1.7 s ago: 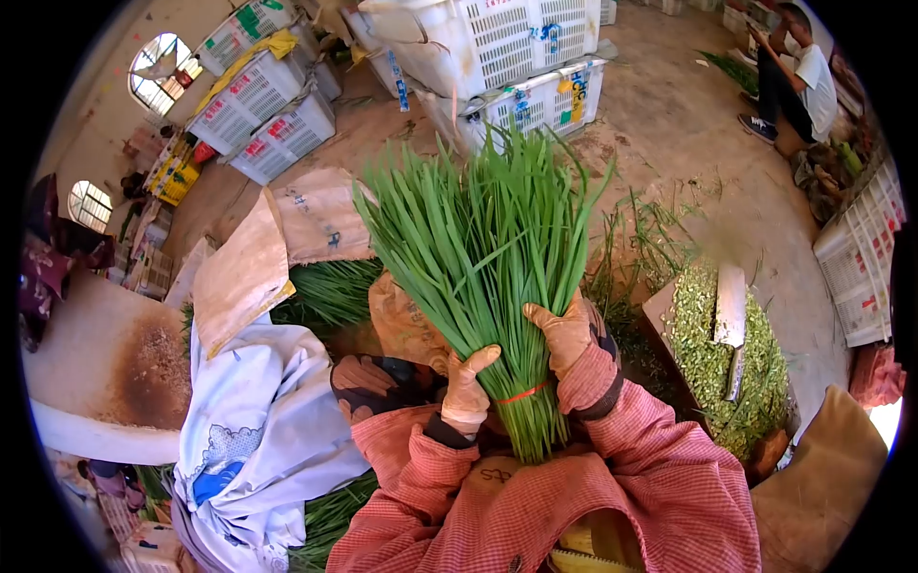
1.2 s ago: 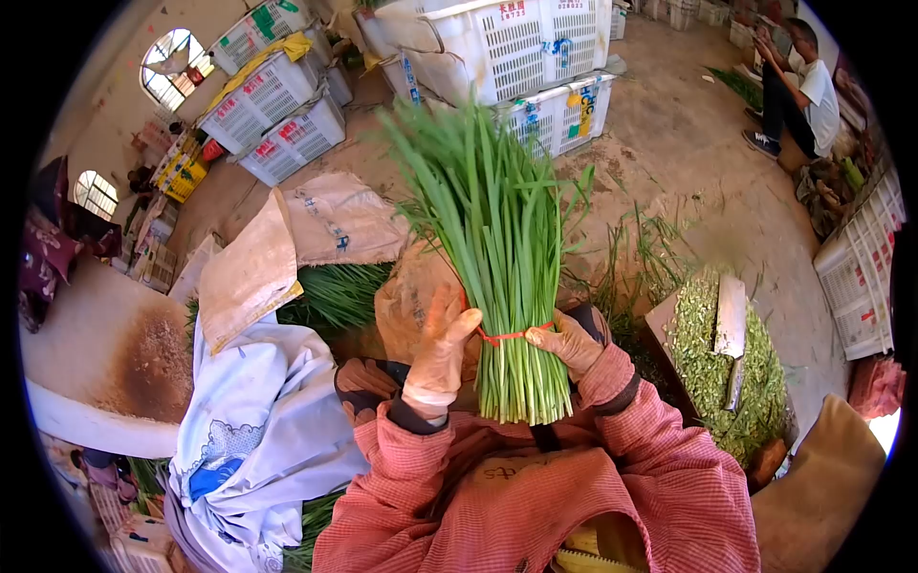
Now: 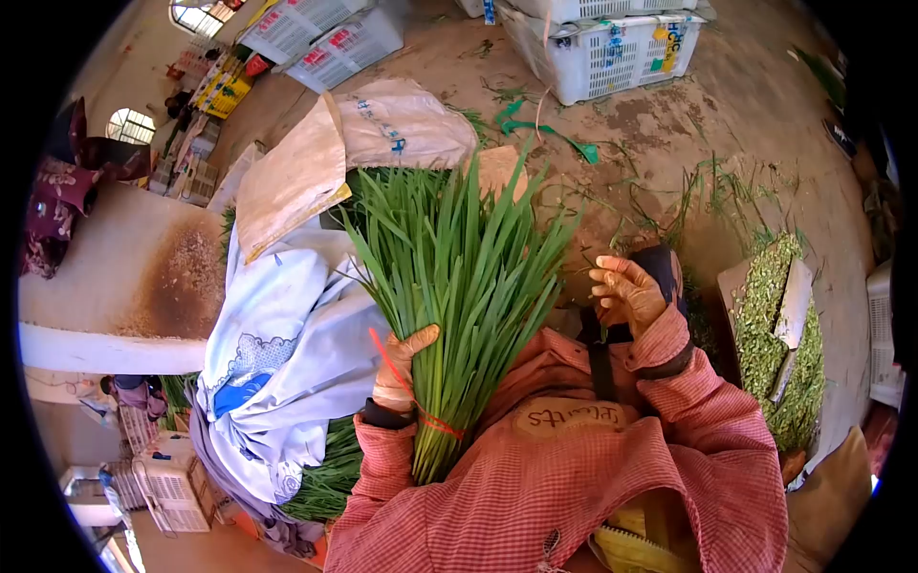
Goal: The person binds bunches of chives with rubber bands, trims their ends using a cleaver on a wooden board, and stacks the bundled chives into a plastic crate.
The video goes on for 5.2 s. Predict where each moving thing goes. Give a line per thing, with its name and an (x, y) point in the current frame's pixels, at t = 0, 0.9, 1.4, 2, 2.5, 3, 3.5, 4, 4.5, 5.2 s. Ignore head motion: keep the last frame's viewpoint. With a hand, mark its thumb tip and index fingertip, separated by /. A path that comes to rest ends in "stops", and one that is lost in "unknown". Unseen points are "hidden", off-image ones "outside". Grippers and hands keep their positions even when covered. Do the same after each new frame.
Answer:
bunch of chives tied with red band: (450, 308) (462, 311) (460, 310) (459, 302) (460, 310) (452, 305) (460, 320) (451, 330) (453, 243) (295, 403)
left hand: (433, 330)/(435, 307) (456, 324)/(453, 303) (459, 325)/(457, 303) (464, 329)/(461, 307) (467, 327)/(463, 309) (435, 326)/(437, 305) (445, 333)/(438, 307) (436, 315)/(434, 296) (354, 215)/(361, 174) (353, 354)/(337, 272)
right hand: (604, 275)/(597, 266) (550, 303)/(542, 295) (518, 354)/(513, 349) (507, 235)/(516, 223) (481, 271)/(486, 266) (493, 384)/(479, 303) (556, 294)/(557, 254) (518, 251)/(508, 220) (459, 294)/(441, 224) (365, 349)/(365, 331)

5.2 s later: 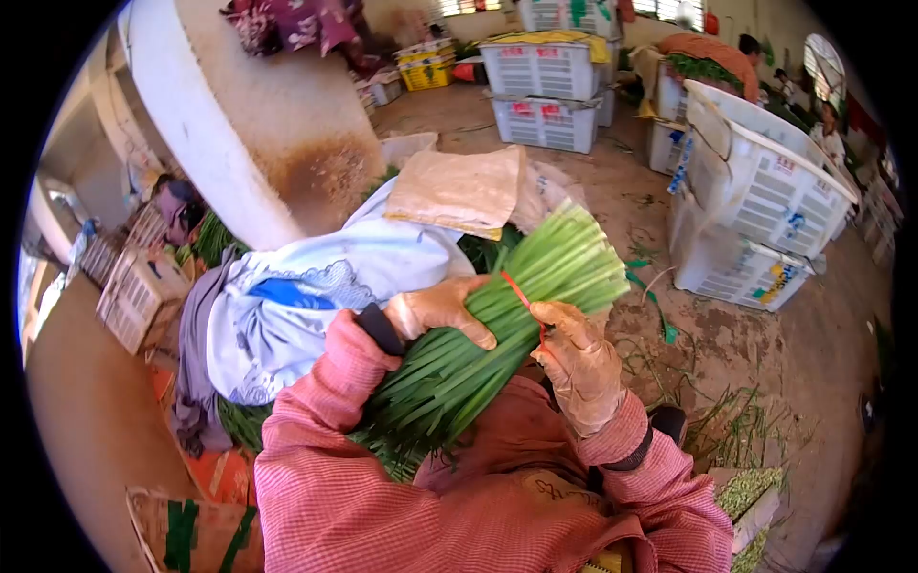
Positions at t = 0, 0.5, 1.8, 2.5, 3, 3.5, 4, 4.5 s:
bunch of chives tied with red band: (480, 337) (465, 390) (561, 339) (567, 345) stops
bunch of chives tied with red band: hidden hidden hidden (460, 385) (561, 289) (690, 407) (704, 407) (764, 450)
left hand: (494, 343)/(513, 286) (537, 384)/(516, 335) (451, 439)/(451, 430) (459, 402)/(464, 376) (557, 334)/(553, 272) (692, 409)/(715, 370) (702, 408)/(756, 352) (747, 496)/(788, 480)
right hand: (549, 340)/(548, 331) (529, 324)/(520, 348) (562, 344)/(579, 327) (596, 415)/(611, 390) (558, 349)/(610, 288) (745, 419)/(768, 386) (836, 428)/(848, 371) (699, 497)/(697, 500)

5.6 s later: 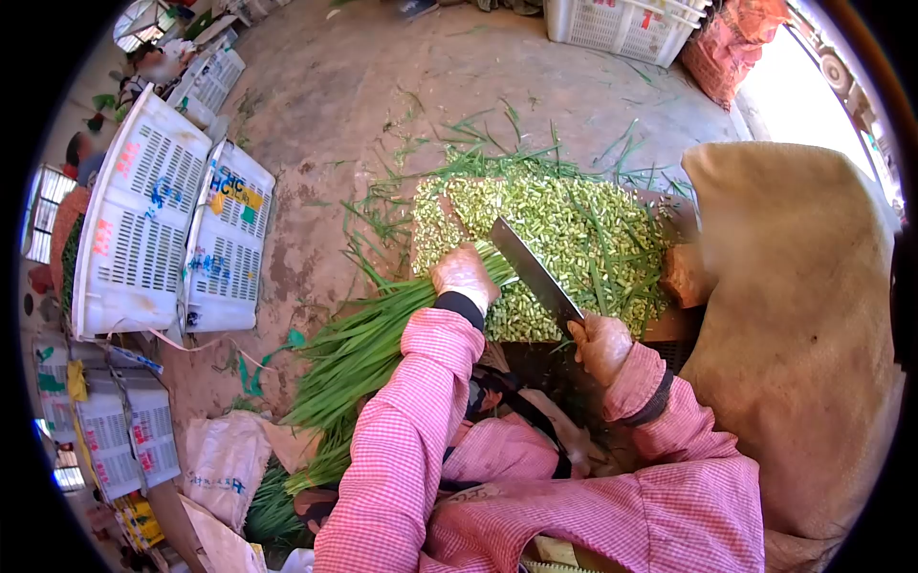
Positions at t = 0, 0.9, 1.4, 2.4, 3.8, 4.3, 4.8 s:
bunch of chives tied with red band: (390, 327) (371, 332) (228, 551) outside outside outside (300, 553)
steel cleaver: (542, 282) (491, 234) (465, 296) stops
left hand: (485, 288)/(462, 260) (360, 271)/(326, 233) outside outside outside outside outside/(313, 566)
right hand: (569, 326)/(576, 335) (512, 263)/(523, 233) (285, 537)/(284, 562) outside/(306, 559) (299, 525)/(296, 514) outside outside/(333, 559)

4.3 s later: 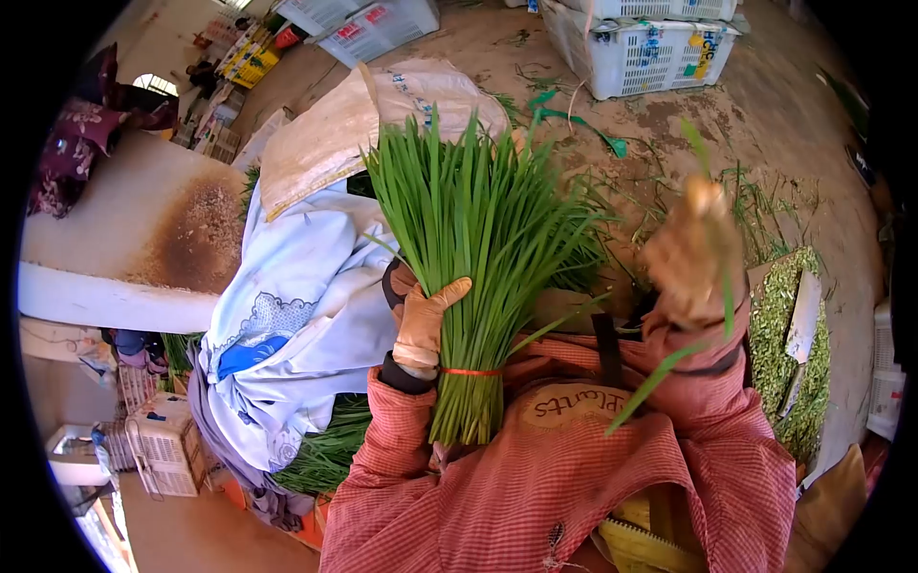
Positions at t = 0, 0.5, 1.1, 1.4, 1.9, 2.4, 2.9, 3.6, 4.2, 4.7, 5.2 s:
bunch of chives tied with red band: (473, 272) (521, 220) (544, 233) (537, 224) (569, 216) (582, 215) (602, 221) (605, 218) (605, 215) (570, 197) (642, 178)
left hand: (466, 276)/(461, 261) (473, 248)/(473, 238) (522, 249)/(521, 222) (516, 245)/(512, 220) (541, 266)/(540, 226) (553, 258)/(552, 218) (595, 257)/(582, 216) (604, 263)/(595, 228) (598, 262)/(592, 223) (536, 191)/(551, 180) (432, 182)/(397, 165)
right hand: (687, 202)/(655, 215) (542, 276)/(517, 265) (594, 257)/(574, 251) (651, 233)/(654, 218) (596, 171)/(590, 149) (607, 182)/(620, 170) (670, 117)/(655, 68) (635, 180)/(628, 148) (664, 118)/(664, 83) (736, 177)/(781, 102) (631, 226)/(611, 135)

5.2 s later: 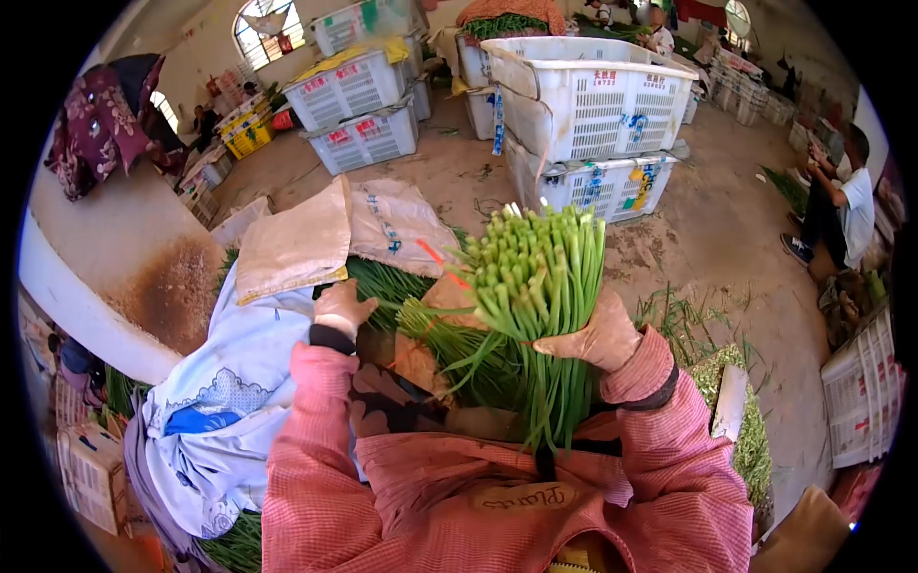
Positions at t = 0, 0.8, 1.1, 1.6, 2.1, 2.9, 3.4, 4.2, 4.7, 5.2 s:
bunch of chives tied with red band: (470, 352) (470, 352) (470, 352) (470, 352) (470, 352) (465, 329) (457, 247) (380, 365) (470, 238) (525, 165)
bunch of chives tied with red band: (548, 315) (549, 396) (524, 365) (541, 361) (627, 321) (588, 331) (560, 260) (419, 407) (490, 330) (557, 252)
left hand: (392, 306)/(365, 285) (544, 412)/(550, 365) (520, 371)/(518, 328) (551, 366)/(549, 310) (429, 340)/(418, 323) (445, 329)/(419, 350) (458, 287)/(455, 261) (351, 394)/(362, 360) unknown
right hand: (536, 349)/(530, 284) (579, 242)/(597, 210) (515, 380)/(549, 306) (537, 378)/(572, 317) (702, 323)/(676, 295) (618, 342)/(616, 336) (556, 262)/(577, 236) (439, 372)/(432, 357) unknown

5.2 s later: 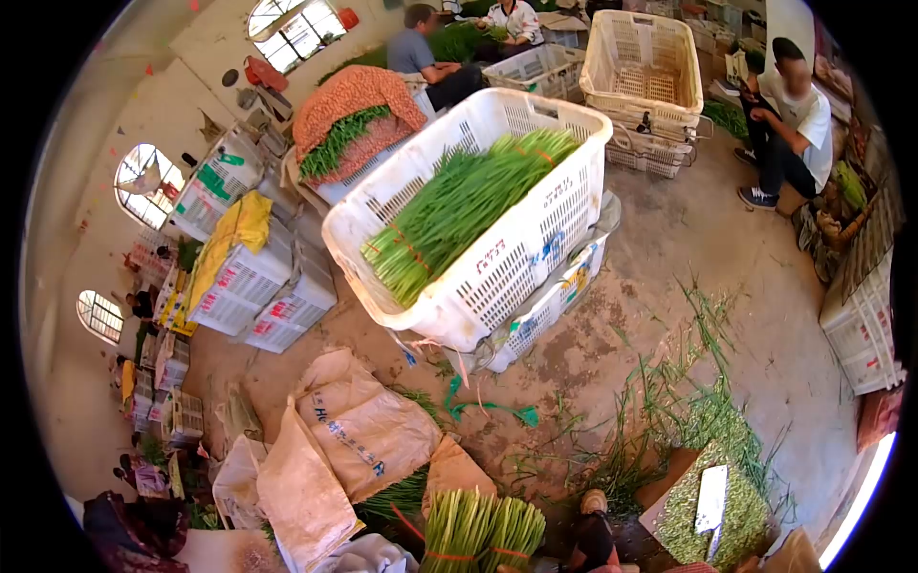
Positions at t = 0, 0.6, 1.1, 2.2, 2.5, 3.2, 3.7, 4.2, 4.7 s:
bunch of chives tied with red band: (453, 541) (316, 227) (407, 138) (455, 174) (442, 172) (456, 180) stops
bunch of chives tied with red band: (511, 537) (391, 280) (450, 167) (495, 200) (488, 193) (482, 199) stops
left hand: outside/(443, 565) (304, 214)/(327, 186) (407, 114)/(412, 112) (501, 144)/(481, 132) (495, 127)/(467, 124) unknown
right hand: (489, 540)/(485, 528) (384, 208)/(381, 222) (449, 127)/(451, 144) (490, 152)/(504, 169) (487, 143)/(509, 160) (488, 140)/(480, 132) (490, 143)/(482, 136) (482, 137)/(475, 130) (535, 168)/(523, 167)

